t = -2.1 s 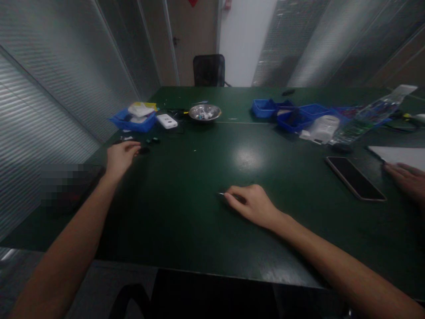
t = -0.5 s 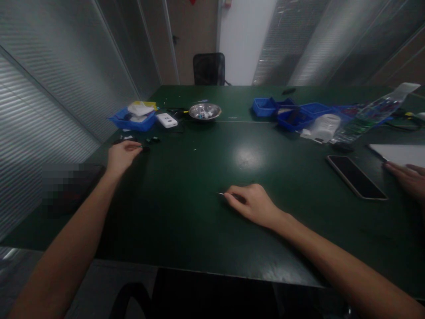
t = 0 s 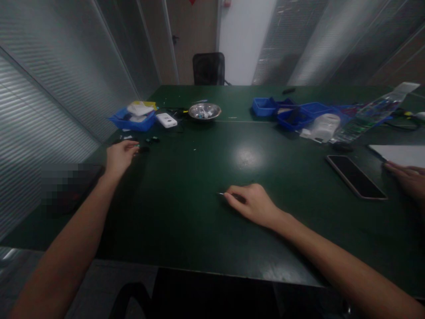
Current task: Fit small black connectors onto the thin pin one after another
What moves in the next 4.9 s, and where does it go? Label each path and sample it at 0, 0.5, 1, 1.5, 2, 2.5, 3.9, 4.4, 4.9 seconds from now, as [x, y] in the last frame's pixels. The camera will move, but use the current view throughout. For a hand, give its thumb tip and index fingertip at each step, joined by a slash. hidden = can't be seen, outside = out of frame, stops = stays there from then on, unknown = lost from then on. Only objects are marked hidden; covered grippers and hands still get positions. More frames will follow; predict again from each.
thin metal pin: [222, 194] [222, 194] [221, 194] [222, 194] [221, 194] [221, 194] [222, 194] [219, 196] [228, 179]
small black and green connector: [143, 150] [143, 150] [144, 149] [144, 149] [144, 149] [144, 149] [215, 193] stops
left hand: [138, 148]/[138, 143] [144, 151]/[143, 147] [143, 150]/[142, 145] [144, 150]/[142, 146] [143, 150]/[140, 148] [143, 150]/[139, 148] [208, 199]/[213, 198] stops
right hand: [227, 196]/[227, 201] [227, 196]/[227, 201] [227, 196]/[227, 201] [227, 197]/[227, 201] [226, 196]/[227, 201] [227, 197]/[227, 201] [227, 197]/[229, 200] [226, 199]/[227, 200] [231, 182]/[229, 188]

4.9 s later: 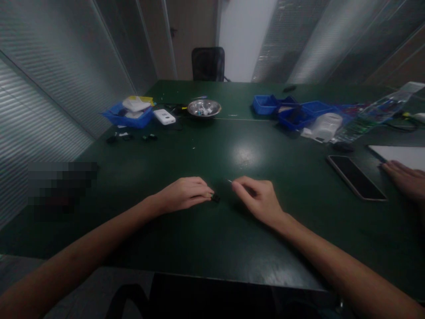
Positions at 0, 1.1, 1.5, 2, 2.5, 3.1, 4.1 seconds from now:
thin metal pin: [230, 182] [224, 193] stops
small black and green connector: [215, 198] [136, 148] hidden hidden hidden [137, 149] [132, 147]
left hand: [207, 201]/[214, 200] [141, 150]/[140, 146] [141, 149]/[142, 147] [143, 149]/[143, 147] [143, 148]/[142, 146] [145, 149]/[143, 145] [139, 144]/[138, 143]
right hand: [234, 185]/[231, 191] [230, 195]/[228, 198] stops

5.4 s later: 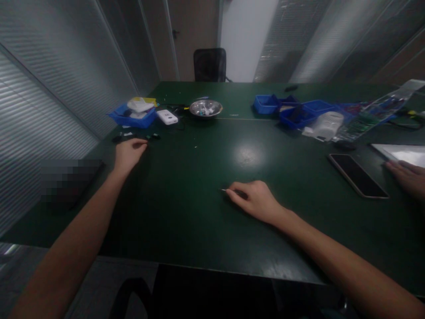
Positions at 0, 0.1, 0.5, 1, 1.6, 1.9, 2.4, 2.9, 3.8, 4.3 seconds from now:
thin metal pin: [224, 190] [224, 190] [224, 190] [224, 190] [224, 190] [224, 190] [224, 189] [223, 192] [227, 181] [227, 183]
small black and green connector: hidden hidden hidden hidden [141, 145] [148, 145] [206, 178] [216, 192] [208, 182] [136, 147]
left hand: [145, 146]/[146, 143] [146, 146]/[145, 142] [147, 146]/[144, 142] [147, 147]/[145, 144] [150, 147]/[144, 142] [152, 149]/[151, 144] [198, 180]/[204, 176] [208, 196]/[215, 194] [200, 184]/[205, 182] [142, 148]/[137, 145]
right hand: [229, 192]/[229, 196] [229, 192]/[229, 196] [229, 193]/[229, 196] [229, 192]/[230, 196] [229, 193]/[230, 196] [229, 193]/[230, 197] [229, 192]/[230, 196] [228, 194]/[228, 196] [232, 184]/[231, 188] [232, 186]/[232, 190]

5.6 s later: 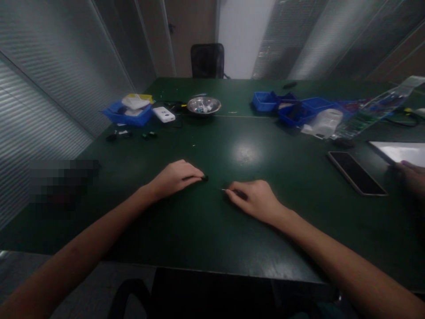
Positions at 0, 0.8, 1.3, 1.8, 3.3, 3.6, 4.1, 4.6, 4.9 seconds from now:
small black and green connector: [205, 178] [214, 194] [202, 172] [127, 145] [123, 145] [121, 145] [131, 144] [208, 184] [213, 191]
left hand: [197, 180]/[204, 178] [207, 196]/[215, 194] [194, 176]/[200, 173] [133, 144]/[127, 143] [129, 146]/[124, 141] [127, 145]/[125, 141] [140, 146]/[138, 138] [203, 187]/[212, 173] [208, 198]/[220, 183]

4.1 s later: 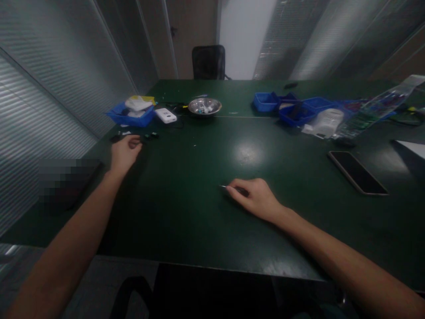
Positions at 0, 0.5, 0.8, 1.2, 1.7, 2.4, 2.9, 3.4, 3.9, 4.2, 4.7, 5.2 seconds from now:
small black and green connector: [134, 144] [208, 182] [213, 189] [211, 189] [212, 190] [213, 191] [213, 191] [213, 191] [214, 192] [214, 192] [209, 186] [213, 192]
left hand: [143, 146]/[141, 138] [203, 185]/[212, 172] [208, 196]/[220, 182] [205, 188]/[215, 185] [206, 190]/[215, 189] [206, 190]/[213, 191] [207, 191]/[214, 191] [207, 191]/[214, 191] [207, 191]/[215, 190] [208, 198]/[216, 190] [205, 189]/[209, 185] [204, 195]/[214, 188]

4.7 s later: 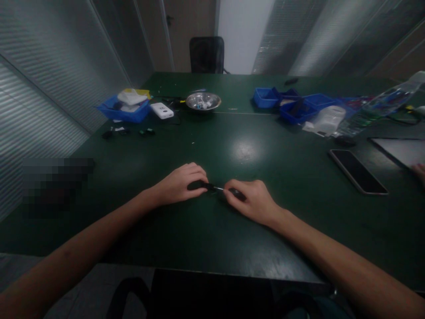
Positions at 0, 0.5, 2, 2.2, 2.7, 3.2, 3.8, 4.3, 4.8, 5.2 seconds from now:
small black and green connector: [209, 187] [214, 194] [133, 141] stops
left hand: [204, 191]/[209, 186] [204, 198]/[214, 190] [123, 145]/[119, 140] [122, 146]/[118, 146] [127, 139]/[125, 135] [136, 141]/[135, 138] [135, 142]/[132, 138] [137, 142]/[135, 137] stops

